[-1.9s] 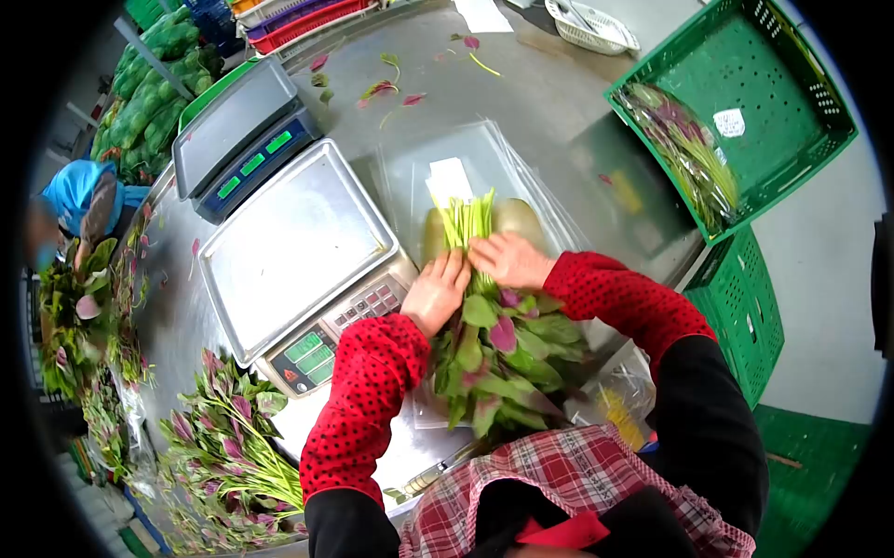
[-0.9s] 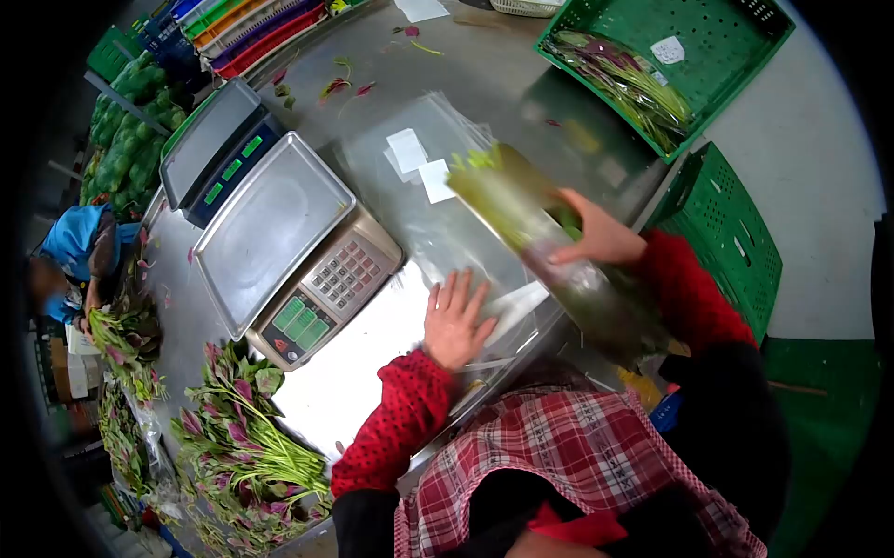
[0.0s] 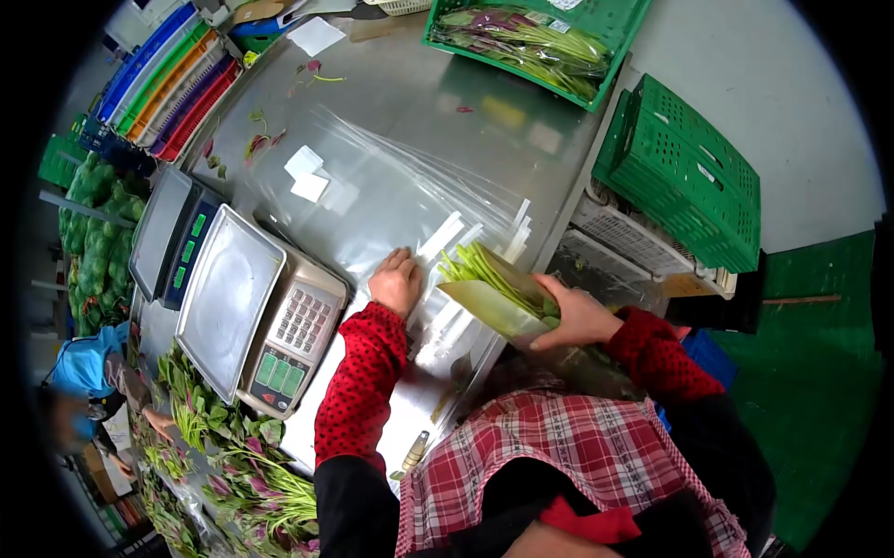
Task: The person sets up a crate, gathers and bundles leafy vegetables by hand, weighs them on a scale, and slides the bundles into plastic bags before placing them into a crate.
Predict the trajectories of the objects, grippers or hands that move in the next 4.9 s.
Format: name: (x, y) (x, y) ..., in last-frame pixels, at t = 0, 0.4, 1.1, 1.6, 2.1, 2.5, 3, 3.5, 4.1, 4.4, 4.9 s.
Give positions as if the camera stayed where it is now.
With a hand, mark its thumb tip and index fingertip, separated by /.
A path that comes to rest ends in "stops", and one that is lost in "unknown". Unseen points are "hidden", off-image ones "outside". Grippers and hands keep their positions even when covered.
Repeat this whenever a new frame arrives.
bunch of green and purple amaranth: (535, 310) (541, 306) (532, 326) (499, 312) (452, 343) (424, 336) (282, 251) (378, 260) (343, 259) (300, 231) (445, 308)
tan flexible wrapping sheet: (521, 321) (527, 317) (522, 336) (488, 316) (446, 344) (414, 342) (313, 340) (360, 284) hidden (386, 87) (386, 87)
clear plastic bag with label: (377, 230) (381, 228) (396, 235) (412, 241) (400, 273) (415, 332) (307, 290) (383, 267) (349, 297) (297, 261) (456, 331)
left hand: (417, 267)/(414, 261) (420, 270)/(416, 264) (414, 254)/(414, 253) (433, 313)/(404, 294) (401, 361)/(399, 352) (425, 424)/(397, 403) (207, 341)/(163, 301) (420, 329)/(409, 322) (231, 438)/(196, 414) (72, 408)/(58, 408) (486, 447)/(489, 436)
right hand: (538, 347)/(536, 276) (541, 341)/(541, 271) (526, 351)/(514, 281) (483, 316)/(492, 261) (484, 316)/(476, 301) (516, 404)/(517, 399) (279, 148)/(278, 120) (382, 334)/(409, 296) (627, 252)/(578, 201) outside (516, 440)/(512, 428)

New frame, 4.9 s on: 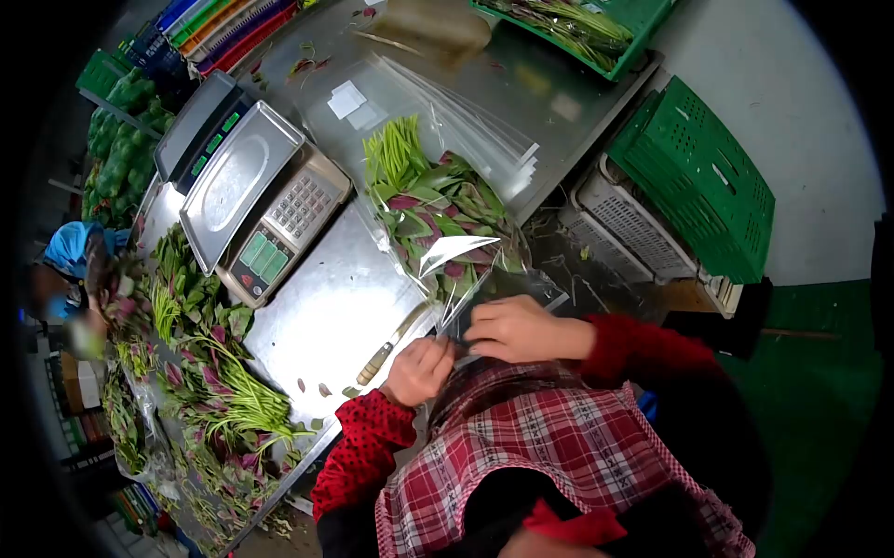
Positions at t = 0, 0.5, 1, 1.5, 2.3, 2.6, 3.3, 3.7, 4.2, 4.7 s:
bunch of green and purple amaranth: (436, 206) (435, 221) (433, 221) (431, 223) (429, 197) (458, 18) (559, 11) stops
tan flexible wrapping sheet: (426, 31) (426, 31) (426, 31) (426, 31) (426, 31) (426, 31) (426, 31) (361, 65) (398, 84) (398, 84)
clear plastic bag with label: (441, 223) (447, 238) (444, 236) (438, 235) (429, 197) (458, 18) (559, 11) stops
bunch of green and purple amaranth: (207, 398) (207, 398) (207, 398) (207, 398) (207, 398) (207, 398) (207, 398) (207, 398) (225, 433) (211, 433)
left hand: (446, 360)/(450, 344) (442, 364)/(444, 345) (442, 355)/(437, 354) (429, 359)/(433, 338) (346, 284)/(343, 276) (302, 46)/(320, 49) (357, 195)/(356, 203) (267, 396)/(258, 411) (254, 427)/(266, 434) (234, 412)/(238, 404)
right hand: (479, 352)/(477, 339) (515, 371)/(518, 360) (532, 375)/(528, 368) (538, 292)/(527, 291) (486, 192)/(465, 164) outside (434, 28)/(448, 17) (396, 94)/(407, 79) (245, 396)/(267, 379) (239, 409)/(236, 405)

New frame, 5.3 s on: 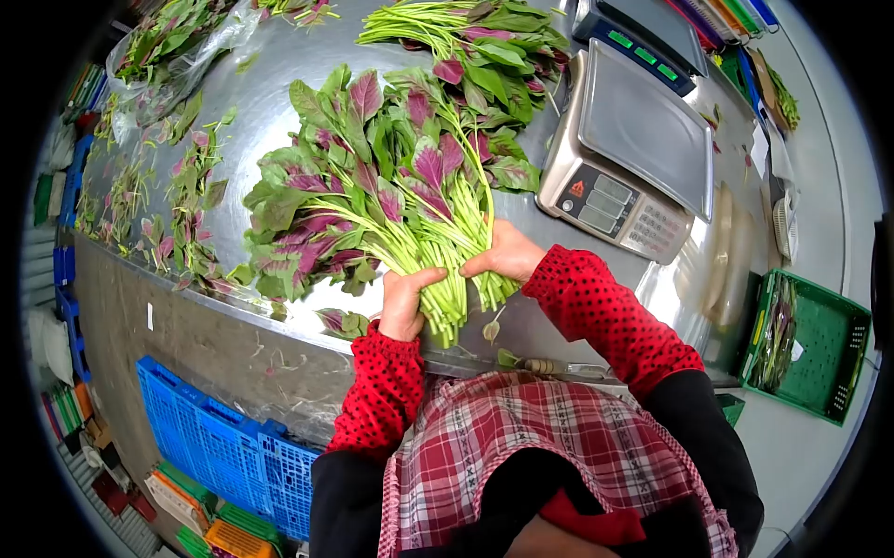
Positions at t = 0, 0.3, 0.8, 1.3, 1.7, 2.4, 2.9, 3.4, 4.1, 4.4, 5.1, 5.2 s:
bunch of green and purple amaranth: (450, 188) (454, 190) (492, 168) (700, 49) (681, 125) (681, 125) (681, 125) (681, 125) (681, 125) (697, 131) (687, 314) (705, 319)
bunch of green and purple amaranth: (356, 223) (359, 222) (365, 227) (356, 226) (393, 176) (469, 183) (472, 216) (392, 206) (372, 186) stops
left hand: (441, 272)/(435, 246) (456, 270)/(449, 242) (445, 290)/(439, 268) (423, 299)/(422, 286) (486, 284)/(471, 252) (554, 281)/(542, 253) (554, 287)/(546, 265) (475, 285)/(469, 262) (655, 151)/(633, 160) (689, 134)/(678, 144) (685, 279)/(700, 281) (695, 276)/(717, 270)
right hand: (462, 273)/(450, 238) (464, 275)/(457, 234) (533, 237)/(514, 192) (691, 150)/(709, 130) (710, 221)/(742, 213) (581, 315)/(579, 302) (561, 304)/(566, 309) (782, 188)/(776, 201) (733, 179)/(717, 195) (691, 147)/(689, 165) (689, 306)/(697, 290) (710, 319)/(722, 306)

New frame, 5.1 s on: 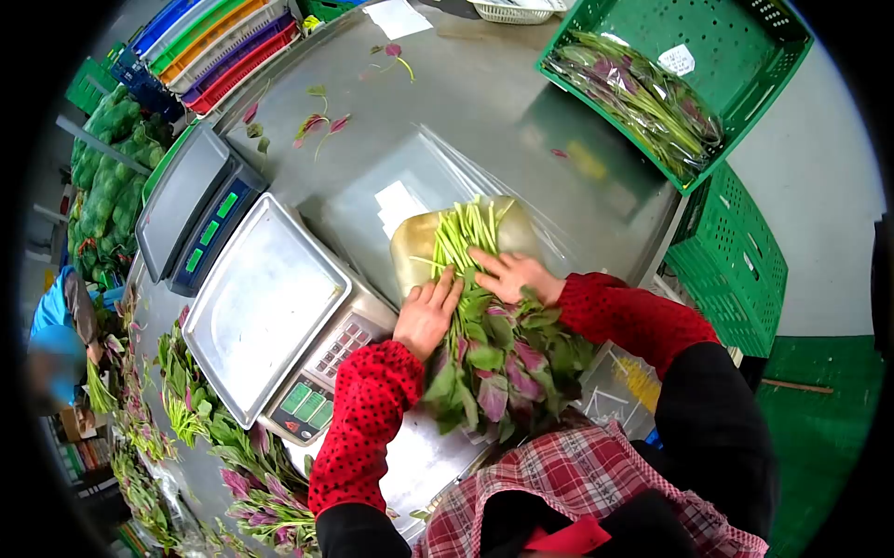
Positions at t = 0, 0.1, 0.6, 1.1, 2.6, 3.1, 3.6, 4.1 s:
tan flexible wrapping sheet: (468, 279) (468, 279) (483, 319) (608, 366) (536, 388) (506, 382) (506, 370) (634, 506)
bunch of green and purple amaranth: (489, 321) (497, 316) (504, 345) (624, 363) (561, 388) (522, 400) (520, 386) (680, 498)
clear plastic bag with label: (440, 244) (440, 244) (440, 244) (456, 292) (483, 285) (480, 286) (509, 363) (534, 357)
left hand: (440, 308)/(457, 277) (429, 311)/(434, 271) (503, 335)/(447, 301) (500, 342)/(480, 306) (494, 364)/(455, 342) (445, 375)/(456, 368) (492, 470)/(489, 467) outside
right hand: (495, 292)/(478, 271) (523, 275)/(509, 253) (487, 306)/(508, 267) (616, 389)/(631, 325) (540, 390)/(559, 328) (555, 357)/(545, 341) (584, 457)/(562, 451) (825, 320)/(838, 290)

